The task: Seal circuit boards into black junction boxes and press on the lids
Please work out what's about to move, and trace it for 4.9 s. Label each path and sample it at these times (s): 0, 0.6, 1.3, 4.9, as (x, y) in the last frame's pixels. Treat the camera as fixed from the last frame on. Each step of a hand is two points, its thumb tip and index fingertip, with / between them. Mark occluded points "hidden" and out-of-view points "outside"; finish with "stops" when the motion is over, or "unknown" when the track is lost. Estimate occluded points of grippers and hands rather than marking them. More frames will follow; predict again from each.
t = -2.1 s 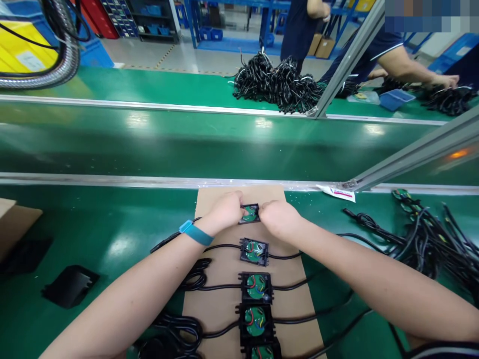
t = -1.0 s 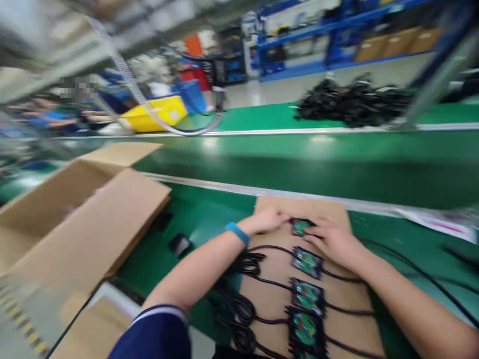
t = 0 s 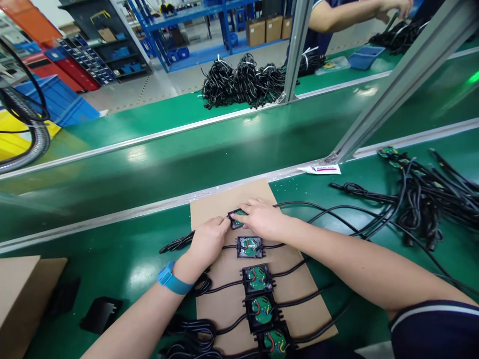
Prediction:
black junction box with cables: (261, 310) (261, 310) (261, 310) (257, 292)
left hand: (223, 226)/(227, 229) (223, 225)/(229, 226) (215, 225)/(220, 225) (209, 343)/(210, 343)
right hand: (242, 226)/(232, 217) (242, 226)/(235, 217) (293, 205)/(287, 200) (304, 312)/(295, 297)

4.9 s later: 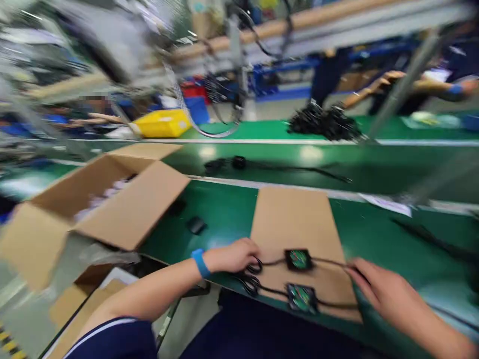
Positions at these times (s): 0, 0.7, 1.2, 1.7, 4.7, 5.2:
black junction box with cables: (298, 259) (301, 294) (254, 184) (239, 171) hidden hidden
black junction box with cables: (302, 298) (304, 300) (254, 185) (238, 171) hidden hidden
left hand: (259, 264)/(258, 266) (251, 298)/(253, 281) (226, 182)/(227, 178) (215, 172)/(213, 167) (132, 197)/(140, 195) (116, 192)/(119, 190)

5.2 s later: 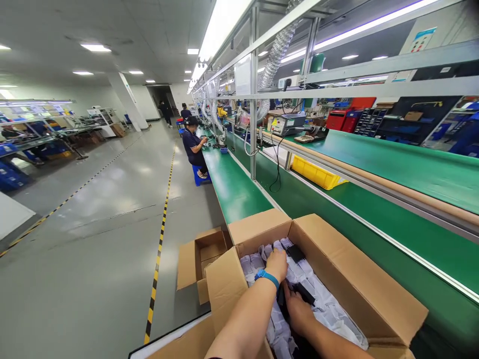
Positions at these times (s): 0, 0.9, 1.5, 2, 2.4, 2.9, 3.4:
left hand: (286, 263)/(285, 256) outside outside outside outside outside outside
right hand: (299, 318)/(283, 286) outside unknown

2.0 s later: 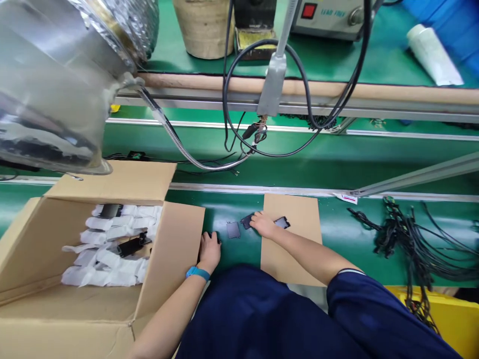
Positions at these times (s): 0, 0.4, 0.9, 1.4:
black plastic lid: (248, 220) (279, 219) (286, 214) (284, 213)
black plastic lid: (233, 229) (236, 224) (285, 235) (285, 225)
black plastic lid: (216, 237) (215, 232) (215, 232) (251, 235)
left hand: (217, 242)/(215, 235) (238, 234)/(243, 220) (273, 236)/(268, 228) (247, 247)/(246, 238)
right hand: (254, 224)/(253, 228) (286, 224)/(282, 221) (285, 218)/(286, 214) (281, 228)/(283, 212)

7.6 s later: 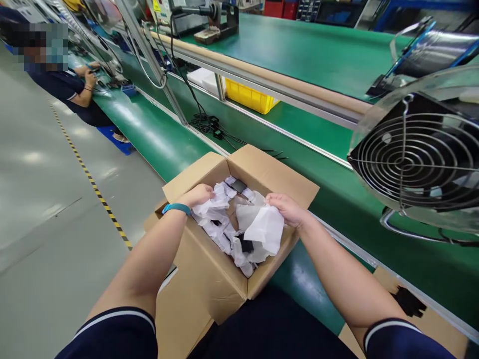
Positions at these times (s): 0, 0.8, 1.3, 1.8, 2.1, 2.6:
white wrapping paper: (260, 225) (212, 192) (215, 225) (238, 244) (237, 245) (231, 231)
left hand: (218, 196)/(213, 198) (230, 175)/(232, 171) (200, 197)/(202, 198) (247, 207)/(244, 203) (243, 210)/(241, 212) (232, 194)/(231, 201)
right hand: (262, 205)/(267, 208) (216, 146)/(224, 160) (244, 200)/(246, 198) (252, 227)/(262, 222) (250, 221)/(261, 219) (249, 203)/(263, 206)

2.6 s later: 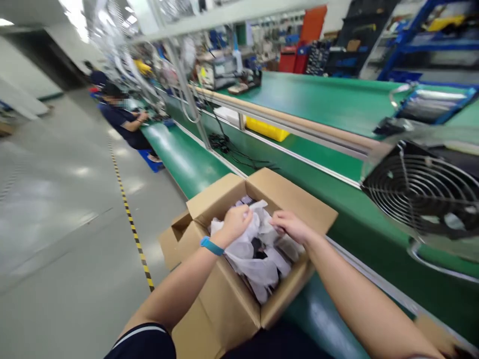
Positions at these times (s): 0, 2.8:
white wrapping paper: (251, 249) (240, 219)
left hand: (252, 213)/(250, 220) (236, 204)/(233, 205)
right hand: (269, 223)/(281, 228) (267, 231)/(271, 229)

